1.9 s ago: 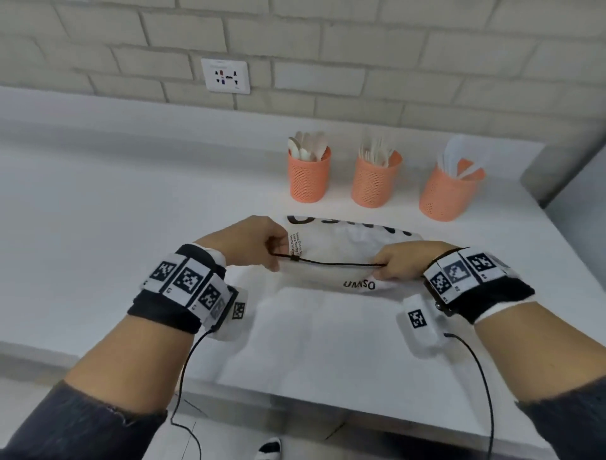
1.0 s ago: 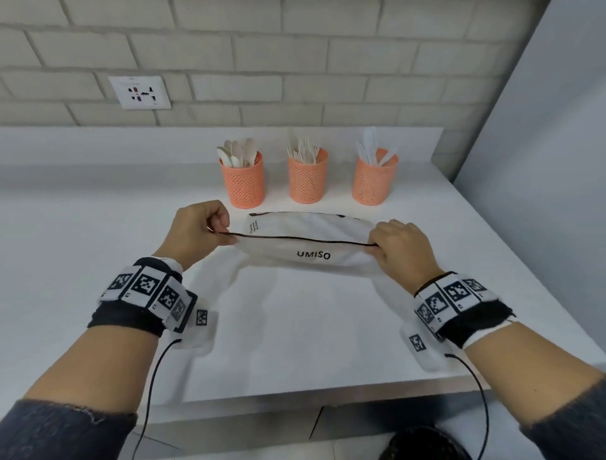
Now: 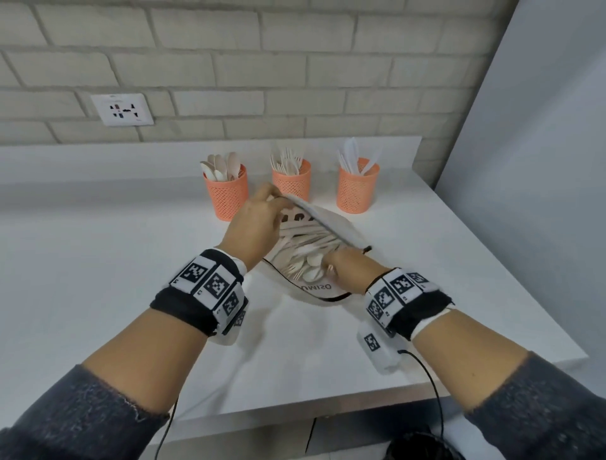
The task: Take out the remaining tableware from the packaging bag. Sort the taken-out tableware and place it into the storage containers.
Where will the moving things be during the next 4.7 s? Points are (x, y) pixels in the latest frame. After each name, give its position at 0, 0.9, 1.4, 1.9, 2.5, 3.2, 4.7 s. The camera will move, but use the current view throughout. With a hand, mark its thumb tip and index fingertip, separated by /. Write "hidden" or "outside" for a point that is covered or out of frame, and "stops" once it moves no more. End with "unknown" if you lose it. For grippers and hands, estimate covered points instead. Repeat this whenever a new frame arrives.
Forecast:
white zip packaging bag: (314, 248) (305, 249) (305, 250) (300, 253) (300, 255) (292, 254) (304, 283)
bunch of white plastic cutlery: (308, 258) (296, 255) (297, 254) (286, 243) (286, 256) (279, 192) (277, 157)
left hand: (274, 216)/(290, 208) (265, 223)/(288, 190) (266, 224)/(288, 191) (263, 223)/(285, 190) (258, 229)/(283, 195) (245, 225)/(259, 198) (300, 173)/(311, 179)
right hand: (337, 270)/(325, 268) (309, 269)/(301, 229) (304, 276)/(289, 232) (292, 234)/(285, 227) (300, 276)/(284, 244) (286, 234)/(275, 206) (262, 156)/(262, 161)

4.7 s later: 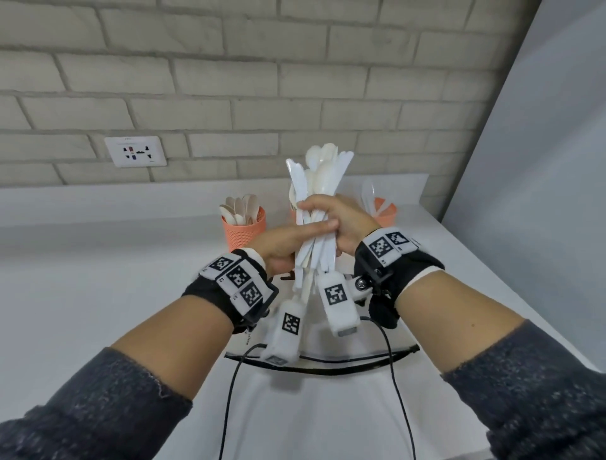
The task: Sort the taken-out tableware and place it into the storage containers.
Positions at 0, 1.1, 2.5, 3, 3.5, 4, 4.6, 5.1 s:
bunch of white plastic cutlery: (317, 209) (275, 186) (315, 198) (306, 196) (265, 187) (311, 194) (316, 196) (313, 190)
white plastic fork: hidden (331, 224) (340, 202) hidden hidden hidden hidden hidden
left hand: (338, 222)/(346, 227) (294, 177)/(298, 177) (338, 200)/(342, 199) (324, 199)/(328, 199) (293, 187)/(291, 188) (327, 214)/(334, 203) (324, 194)/(334, 200) (329, 192)/(335, 193)
right hand: (297, 205)/(295, 209) (339, 237)/(332, 238) (337, 202)/(326, 200) (338, 192)/(337, 178) (355, 255)/(349, 259) (306, 200)/(305, 203) (323, 191)/(311, 200) (333, 189)/(320, 196)

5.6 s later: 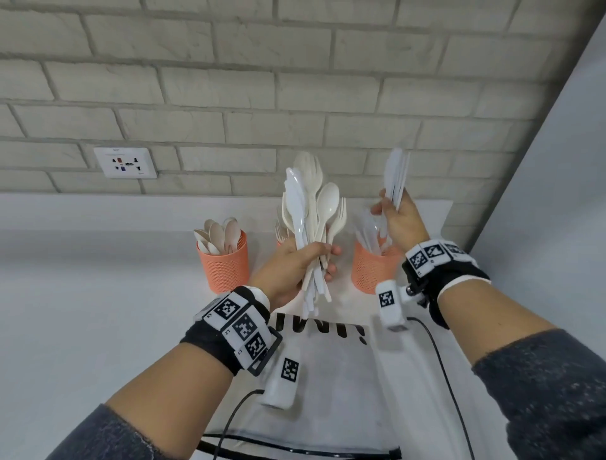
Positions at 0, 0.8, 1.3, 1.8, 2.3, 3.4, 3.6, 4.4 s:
bunch of white plastic cutlery: (311, 228) (291, 229) (295, 238) (275, 231) (236, 206) (245, 218) (240, 220) (273, 233)
bunch of white plastic knives: (394, 190) (373, 230) hidden hidden hidden hidden hidden hidden
bunch of white plastic knives: hidden hidden (312, 213) (328, 221) (333, 252) (312, 250) (323, 257) (313, 207)
left hand: (329, 248)/(333, 240) (313, 253)/(323, 227) (317, 233)/(322, 242) (298, 224)/(303, 232) (259, 195)/(261, 198) (276, 214)/(277, 214) (266, 211)/(264, 214) (297, 235)/(304, 226)
right hand: (385, 198)/(379, 195) (286, 232)/(298, 231) (309, 218)/(300, 229) (318, 211)/(308, 216) (311, 262)/(309, 268) (296, 277)/(291, 245) (310, 290)/(295, 257) (292, 226)/(294, 226)

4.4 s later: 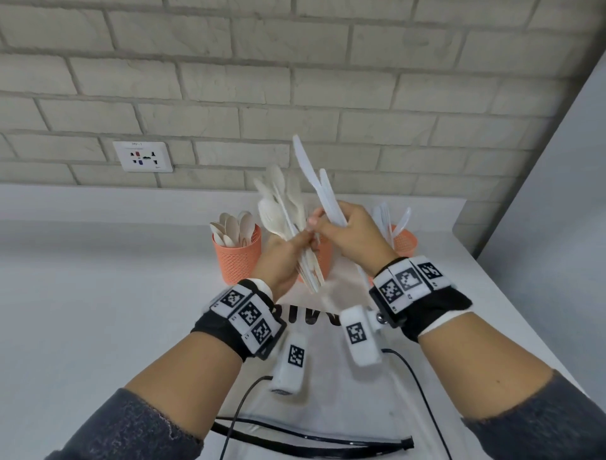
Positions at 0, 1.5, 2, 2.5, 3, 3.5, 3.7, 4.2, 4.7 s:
bunch of white plastic cutlery: (289, 226) (331, 229) (321, 226) (309, 232) (291, 228) (291, 220) (290, 221) (283, 221) (254, 212)
bunch of white plastic knives: (329, 201) (408, 210) hidden hidden hidden hidden hidden hidden hidden
bunch of white plastic forks: hidden hidden hidden (354, 212) (344, 202) (315, 207) (321, 208) (334, 215) (335, 187)
left hand: (312, 228)/(319, 220) (351, 242)/(358, 232) (342, 234)/(349, 229) (335, 240)/(338, 241) (316, 231)/(325, 228) (314, 238)/(317, 227) (322, 250)/(312, 210) (295, 212)/(301, 213) (274, 215)/(283, 205)
right hand: (308, 219)/(310, 219) (400, 200)/(403, 192) (343, 201)/(341, 201) (320, 211)/(328, 206) (336, 184)/(326, 201) (282, 227)/(296, 203) (291, 216)/(299, 202) (324, 190)/(315, 200) (337, 175)/(341, 165)

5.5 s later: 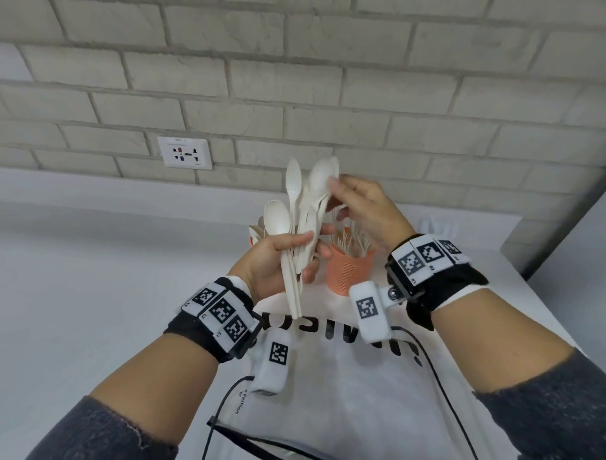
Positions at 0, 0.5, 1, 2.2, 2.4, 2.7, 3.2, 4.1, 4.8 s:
white zip packaging bag: (331, 391) (331, 391) (331, 391) (331, 391) (331, 391) (331, 391) (333, 372) (345, 342) (343, 358)
bunch of white plastic cutlery: (299, 228) (294, 228) (306, 212) (286, 225) (276, 234) stops
left hand: (321, 235)/(339, 231) (317, 239)/(315, 250) (313, 248)/(307, 220) (273, 222)/(273, 212) (269, 219)/(276, 211) (259, 211)/(257, 198) (306, 418)/(300, 411) (294, 342)/(331, 307) (264, 347)/(321, 326)
right hand: (326, 182)/(317, 190) (296, 198)/(303, 212) (286, 209)/(286, 215) (273, 221)/(292, 207) (286, 202)/(298, 184) (289, 201)/(290, 187) (327, 398)/(338, 406) (337, 401)/(333, 340) (334, 401)/(323, 371)

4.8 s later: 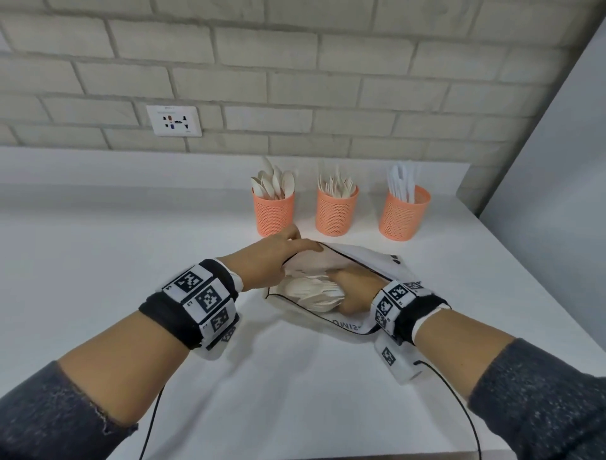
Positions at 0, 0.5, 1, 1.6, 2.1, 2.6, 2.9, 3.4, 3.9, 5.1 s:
white zip packaging bag: (336, 286) (337, 264) (329, 295) (340, 287) stops
bunch of white plastic cutlery: (314, 291) (320, 262) (386, 210) (390, 206) (382, 173) (342, 155) (330, 152) (327, 165) (324, 160) (352, 176)
bunch of white plastic knives: hidden hidden hidden hidden hidden hidden hidden (371, 215) (379, 212) (406, 185)
left hand: (279, 263)/(321, 243) (268, 252)/(302, 220) (347, 309)/(322, 316) (390, 244)/(373, 181) (397, 184)/(402, 185) (363, 159)/(364, 155) (352, 151)/(357, 151) (347, 161)/(348, 162) (344, 159)/(347, 162) (375, 180)/(376, 178)
right hand: (335, 306)/(323, 288) (339, 287)/(319, 255) (358, 232)/(357, 215) (363, 207)/(355, 193) (360, 178)/(354, 179) (373, 158)/(350, 174) (362, 195)/(355, 212) (365, 205)/(352, 210) (366, 212)/(355, 211) (419, 168)/(411, 167)

